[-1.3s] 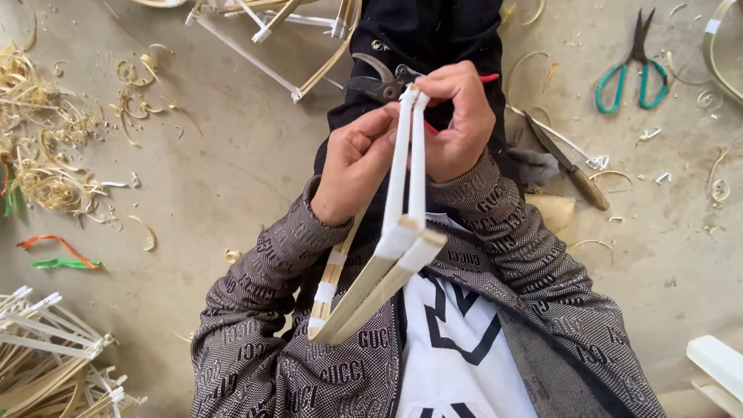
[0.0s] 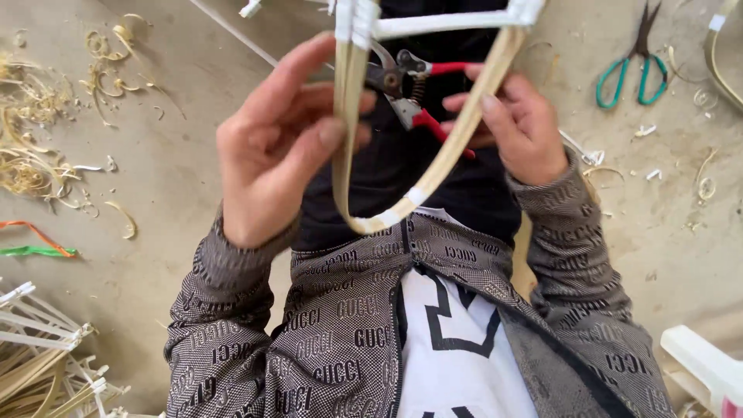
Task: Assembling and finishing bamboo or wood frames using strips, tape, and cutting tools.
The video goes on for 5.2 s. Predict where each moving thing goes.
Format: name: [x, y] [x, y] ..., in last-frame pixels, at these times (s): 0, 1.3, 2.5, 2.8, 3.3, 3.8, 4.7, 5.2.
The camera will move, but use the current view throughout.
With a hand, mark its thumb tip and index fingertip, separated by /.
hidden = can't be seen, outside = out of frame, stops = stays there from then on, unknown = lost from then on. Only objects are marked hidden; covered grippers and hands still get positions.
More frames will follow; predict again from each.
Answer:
U-shaped bamboo frame with white tape: [418, 122] [354, 97] [465, 177] [501, 166] [579, 160] [606, 197] [612, 151] [591, 141]
grey work glove used as a rag: [534, 164] [534, 164] hidden hidden [566, 129] [487, 145] [471, 118] [518, 82]
left hand: [337, 128]/[324, 50] [228, 145]/[201, 129] [430, 198]/[447, 173] [438, 180]/[455, 156] [448, 166]/[459, 144] [459, 174]/[478, 159] [452, 175]/[467, 156] [451, 179]/[467, 148]
right hand: [499, 91]/[483, 72] [404, 140]/[401, 77] [545, 113]/[531, 96] [539, 152]/[545, 129] [575, 144]/[590, 125] [470, 153]/[479, 136] [481, 128]/[533, 86] [487, 106]/[551, 61]

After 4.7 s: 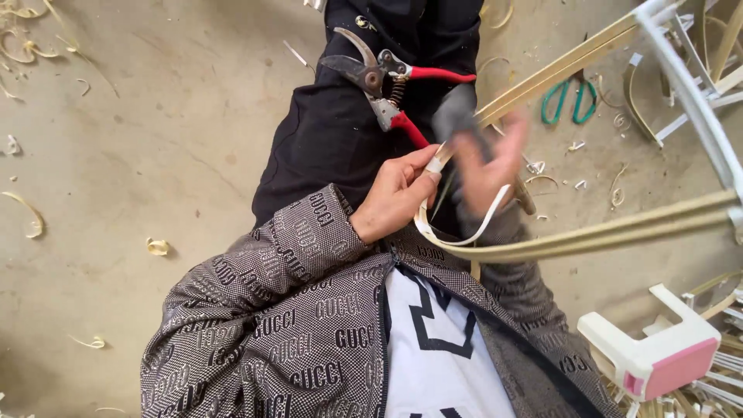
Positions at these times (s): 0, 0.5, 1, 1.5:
U-shaped bamboo frame with white tape: [580, 163] [566, 152] [564, 174] [554, 168]
grey work glove used as a rag: [460, 122] [509, 91] [452, 132] [528, 121]
left hand: [436, 176]/[449, 159] [437, 179]/[452, 150] [431, 183]/[446, 156] [434, 200]/[452, 173]
right hand: [467, 132]/[513, 99] [476, 112]/[533, 78] [465, 129]/[505, 99] [551, 102]/[556, 82]

